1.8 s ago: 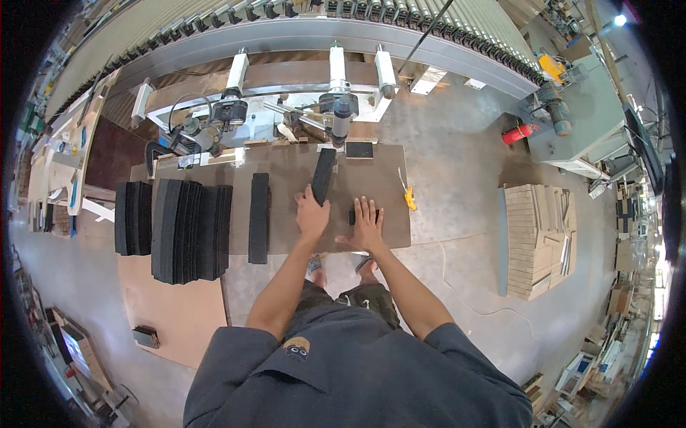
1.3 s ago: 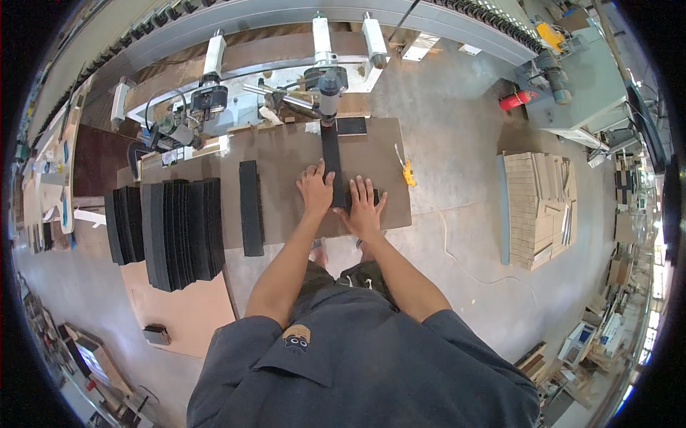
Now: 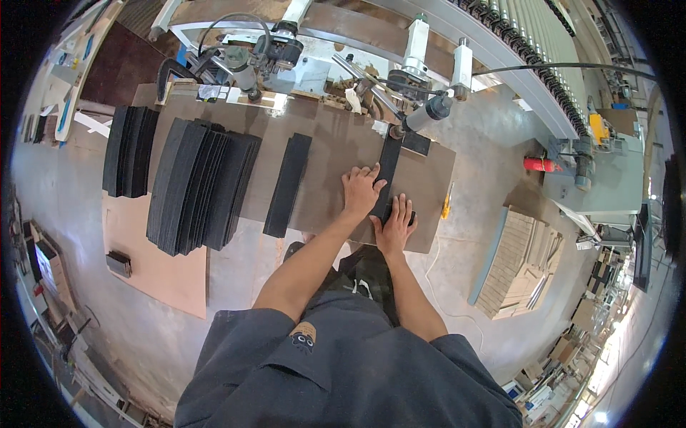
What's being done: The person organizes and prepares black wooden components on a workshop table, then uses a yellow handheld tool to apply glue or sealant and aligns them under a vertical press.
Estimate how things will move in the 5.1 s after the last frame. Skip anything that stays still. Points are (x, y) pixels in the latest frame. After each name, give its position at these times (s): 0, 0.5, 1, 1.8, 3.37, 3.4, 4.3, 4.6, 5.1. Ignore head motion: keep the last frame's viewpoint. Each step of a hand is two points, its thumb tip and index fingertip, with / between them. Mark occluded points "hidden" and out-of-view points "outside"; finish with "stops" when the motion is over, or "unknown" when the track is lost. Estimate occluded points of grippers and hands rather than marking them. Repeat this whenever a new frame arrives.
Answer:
long black wooden strip: (387, 174) (384, 171) (384, 173) (385, 169) (286, 184) stops
long black wooden strip: hidden hidden hidden hidden (235, 179) (235, 179) (267, 152) (353, 171) (377, 172)
left hand: (385, 181)/(377, 164) (382, 179)/(374, 162) (379, 178)/(371, 161) (386, 186)/(371, 163) (230, 199)/(222, 188) (230, 199)/(222, 188) (253, 179)/(257, 154) (348, 169)/(349, 153) (369, 172)/(376, 156)
right hand: (371, 215)/(397, 197) (369, 213)/(394, 195) (367, 212)/(393, 193) (360, 227)/(391, 190) unknown

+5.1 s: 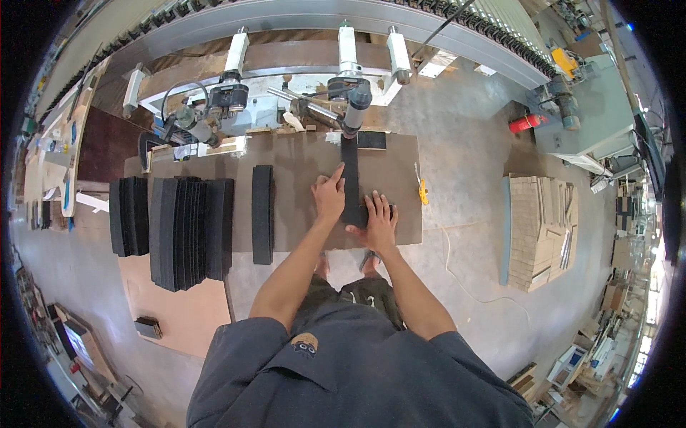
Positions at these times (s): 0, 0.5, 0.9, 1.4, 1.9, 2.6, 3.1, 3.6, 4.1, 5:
long black wooden strip: (350, 180) (352, 178) (348, 180) (347, 179) (345, 179) (341, 180) (341, 179) (332, 193) (327, 177) (344, 178)
left hand: (342, 182)/(343, 165) (344, 177)/(338, 157) (342, 178)/(336, 159) (340, 177)/(337, 159) (338, 176)/(335, 157) (333, 177)/(328, 158) (335, 181)/(357, 176) (325, 195)/(345, 192) (330, 197)/(320, 178) (344, 181)/(336, 168)
right hand: (347, 228)/(368, 196) (352, 220)/(371, 195) (349, 223)/(367, 198) (347, 223)/(366, 198) (347, 222)/(364, 197) (344, 222)/(362, 198) (358, 216)/(376, 196) (372, 214)/(380, 200) (362, 214)/(379, 198) (345, 225)/(379, 198)

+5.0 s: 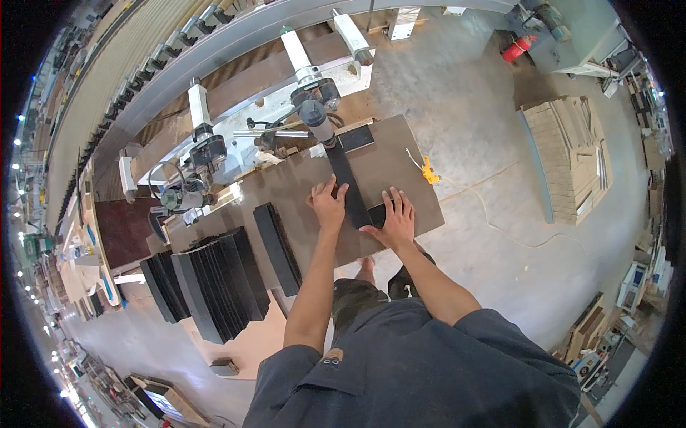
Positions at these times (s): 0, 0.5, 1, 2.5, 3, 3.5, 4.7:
long black wooden strip: (346, 183) (354, 184) (355, 184) (351, 186) (341, 180) (311, 207) (269, 241)
left hand: (346, 187)/(334, 176) (352, 180)/(336, 172) (354, 179)/(337, 169) (351, 178)/(334, 170) (360, 189)/(330, 183) (328, 231)/(303, 224) (296, 253)/(271, 246)
right hand: (362, 229)/(387, 191) (368, 228)/(392, 192) (371, 227)/(393, 191) (365, 227)/(389, 190) (360, 226)/(380, 190) (373, 220)/(379, 194) (368, 220)/(377, 195)

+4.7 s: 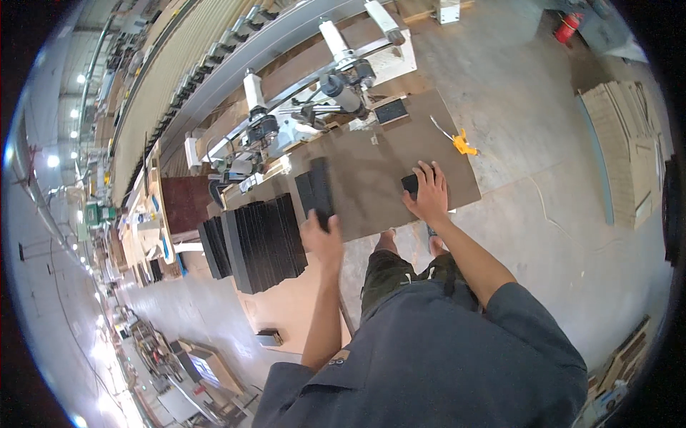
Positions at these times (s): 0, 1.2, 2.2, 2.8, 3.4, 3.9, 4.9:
long black wooden strip: (320, 195) (382, 169) (383, 159) stops
left hand: (335, 219)/(312, 210) (381, 157)/(364, 152) (378, 150)/(366, 142) (379, 149)/(366, 140) (382, 148)/(369, 139) (380, 144)/(366, 137) (363, 176)/(355, 172)
right hand: (408, 193)/(417, 169) (395, 215)/(407, 172) (398, 203)/(410, 177) (399, 201)/(412, 178) (401, 202)/(412, 178) (399, 200)/(411, 175) (381, 192)/(402, 170)

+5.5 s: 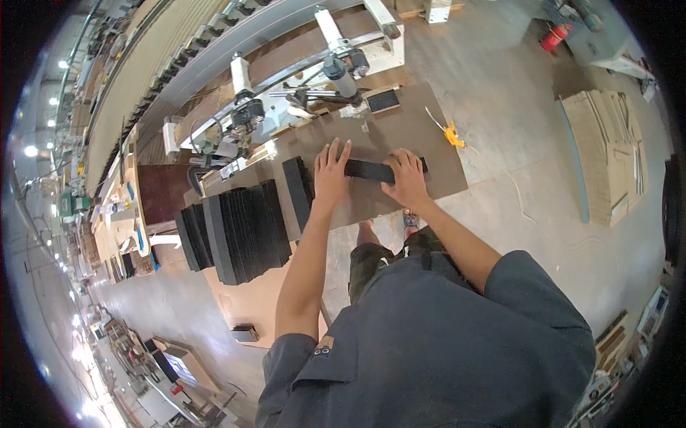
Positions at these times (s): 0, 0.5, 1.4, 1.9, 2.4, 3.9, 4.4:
long black wooden strip: (370, 171) (348, 152) (374, 149) (376, 148) (379, 149) (372, 146) (371, 142)
left hand: (348, 172)/(349, 141) (356, 172)/(335, 168) (369, 153)/(360, 144) (377, 149)/(362, 137) (382, 149)/(367, 138) (376, 145)/(357, 136) (382, 150)/(364, 148)

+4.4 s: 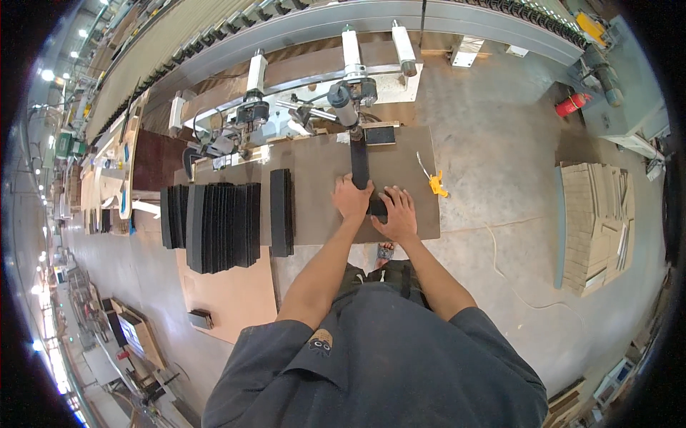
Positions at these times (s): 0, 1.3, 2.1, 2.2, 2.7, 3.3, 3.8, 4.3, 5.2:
long black wooden strip: (360, 171) (278, 212) stops
long black wooden strip: hidden hidden hidden hidden hidden (314, 204) (355, 188) (363, 185) (358, 179)
left hand: (369, 182)/(352, 175) (255, 232)/(243, 226) (255, 227)/(241, 220) (255, 228)/(242, 220) (247, 226)/(240, 221) (306, 204)/(301, 187) (349, 187)/(344, 172) (373, 189)/(355, 166) (359, 176)/(346, 154)
right hand: (374, 216)/(383, 193) (382, 209)/(387, 192) (379, 210)/(386, 193) (379, 210)/(385, 193) (377, 209)/(383, 193) (380, 213)/(386, 196) (366, 224)/(383, 194) (366, 230)/(383, 196) (366, 223)/(384, 194)

